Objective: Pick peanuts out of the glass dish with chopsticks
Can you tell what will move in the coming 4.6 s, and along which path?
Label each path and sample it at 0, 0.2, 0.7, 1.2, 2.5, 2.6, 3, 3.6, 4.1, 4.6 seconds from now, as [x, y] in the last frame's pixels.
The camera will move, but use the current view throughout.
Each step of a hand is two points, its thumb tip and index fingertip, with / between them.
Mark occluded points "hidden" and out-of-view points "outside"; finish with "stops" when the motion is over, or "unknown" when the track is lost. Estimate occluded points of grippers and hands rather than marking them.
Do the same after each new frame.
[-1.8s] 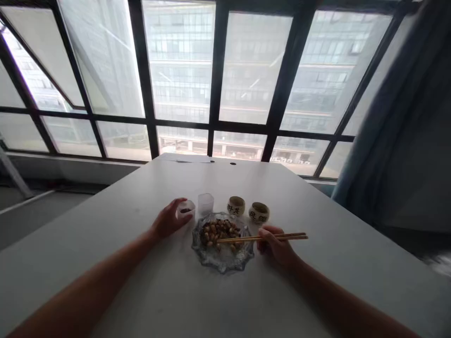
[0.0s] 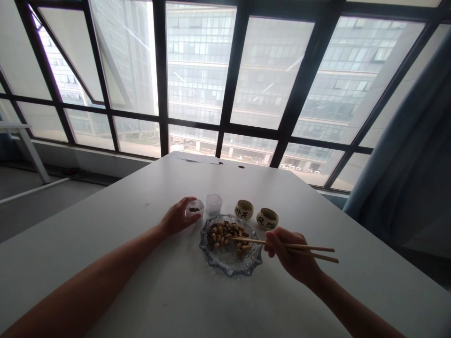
pair of wooden chopsticks: [283, 247] [273, 260] [282, 239] [260, 242] [298, 231] [300, 223] [281, 219] [266, 220] [275, 223] [280, 224]
right hand: [265, 235]/[268, 251] [252, 250]/[258, 265] [264, 227]/[264, 242] [241, 237]/[249, 249] [283, 216]/[277, 227] [289, 208]/[283, 220] [274, 203]/[268, 214] [255, 206]/[255, 224] [261, 211]/[263, 226] [267, 211]/[271, 228]

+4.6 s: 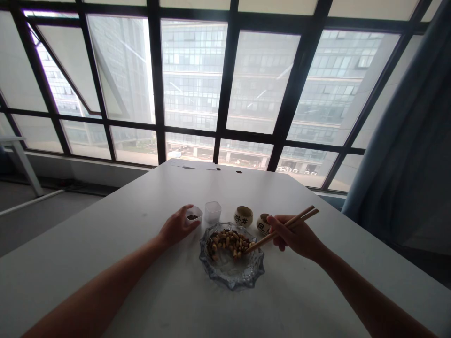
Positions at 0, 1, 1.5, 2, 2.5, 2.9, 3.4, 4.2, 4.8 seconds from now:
pair of wooden chopsticks: [280, 231] [268, 237] [262, 253] [263, 268] [269, 262] [273, 238] [281, 225] [286, 226] [250, 224]
clear plastic cup with dark seeds: [193, 216] [193, 216] [193, 216] [193, 216] [193, 216] [193, 216] [192, 213] [190, 207] [190, 207]
left hand: [198, 221]/[194, 207] [198, 221]/[195, 207] [197, 222]/[194, 207] [197, 222]/[194, 207] [198, 221]/[194, 207] [197, 222]/[194, 207] [193, 222]/[193, 202] [218, 215]/[219, 196] [218, 217]/[226, 195]
right hand: [267, 219]/[272, 236] [258, 223]/[258, 239] [243, 246]/[252, 265] [242, 262]/[263, 276] [245, 250]/[263, 270] [258, 226]/[261, 244] [274, 210]/[270, 224] [276, 211]/[272, 225] [237, 220]/[241, 226]

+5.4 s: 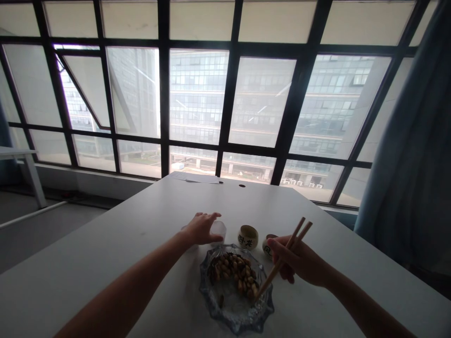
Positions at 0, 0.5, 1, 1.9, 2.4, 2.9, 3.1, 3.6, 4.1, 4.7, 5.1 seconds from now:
pair of wooden chopsticks: [282, 260] [274, 261] [274, 257] [270, 283] [267, 285] [272, 275] [275, 270] [287, 251] [287, 239] [293, 243] [237, 238]
left hand: [221, 238]/[221, 217] [198, 235]/[193, 220] [196, 237]/[191, 222] [194, 238]/[192, 223] [194, 238]/[191, 224] [194, 238]/[192, 224] [195, 239]/[192, 224] [195, 240]/[192, 224] [196, 240]/[192, 224] [196, 242]/[194, 222] [199, 246]/[197, 225]
right hand: [267, 239]/[275, 264] [263, 242]/[266, 263] [259, 246]/[265, 262] [247, 285]/[260, 286] [244, 278]/[259, 284] [250, 266]/[270, 280] [254, 264]/[269, 277] [271, 241]/[271, 256] [284, 222]/[279, 236] [282, 229]/[278, 242] [220, 232]/[224, 245]

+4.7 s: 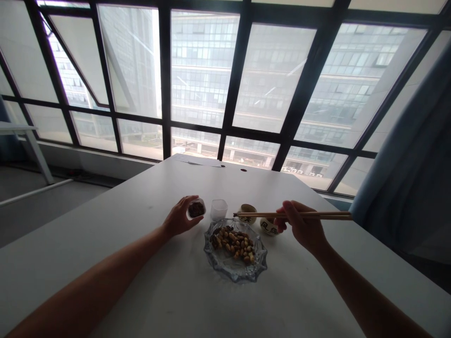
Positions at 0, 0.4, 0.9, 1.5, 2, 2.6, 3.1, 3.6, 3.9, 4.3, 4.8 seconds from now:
pair of wooden chopsticks: [292, 216] [240, 210] [281, 244] [302, 238] [267, 227] [276, 238] [282, 237] [279, 239] [283, 235] [285, 240] [263, 255]
right hand: [283, 204]/[278, 216] [225, 205]/[228, 217] [273, 227]/[274, 245] [287, 219]/[288, 241] [250, 220]/[258, 238] [260, 228]/[266, 248] [262, 229]/[267, 248] [261, 229]/[265, 248] [266, 227]/[270, 245] [262, 229]/[270, 252] [242, 249]/[243, 257]

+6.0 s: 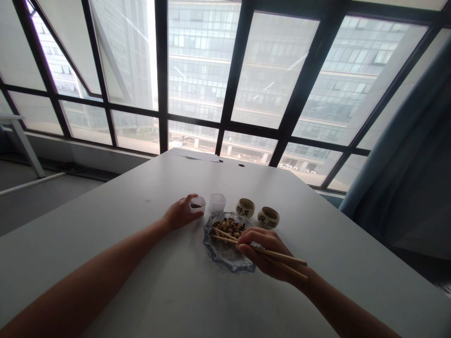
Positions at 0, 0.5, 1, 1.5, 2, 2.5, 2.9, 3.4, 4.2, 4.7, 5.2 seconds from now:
pair of wooden chopsticks: [259, 252] [261, 246] [275, 213] [279, 214] [279, 212] [255, 204] [266, 227] [281, 218] [274, 228] stops
right hand: [241, 247]/[240, 251] [243, 239]/[245, 253] [271, 202]/[268, 211] [272, 204]/[267, 212] [273, 201]/[266, 207] [250, 190]/[241, 203] [253, 220]/[254, 233] [269, 209]/[268, 221] [258, 223]/[261, 237] stops

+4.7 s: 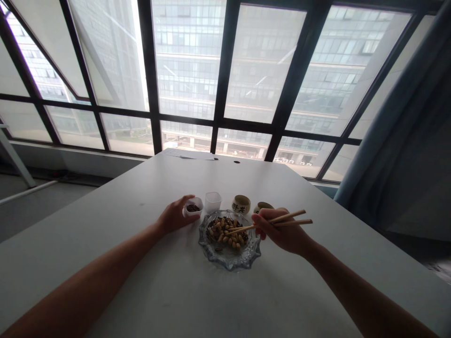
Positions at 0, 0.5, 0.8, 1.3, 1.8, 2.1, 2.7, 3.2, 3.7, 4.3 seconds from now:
pair of wooden chopsticks: [268, 224] [269, 223] [270, 213] [275, 205] [303, 192] [309, 192] [291, 201] [289, 206] [277, 220] [279, 222]
left hand: [197, 216]/[195, 197] [197, 216]/[195, 197] [197, 216]/[195, 198] [196, 213]/[192, 196] [241, 206]/[235, 187] [245, 215]/[242, 199] [242, 211]/[243, 199] [239, 202]/[238, 196] [200, 201]/[195, 197] [197, 206]/[193, 198]
right hand: [252, 218]/[257, 234] [253, 218]/[257, 233] [265, 199]/[263, 213] [272, 191]/[269, 204] [304, 177]/[300, 189] [310, 177]/[305, 189] [288, 190]/[282, 200] [285, 191]/[280, 208] [261, 213]/[267, 231] [261, 216]/[269, 234]

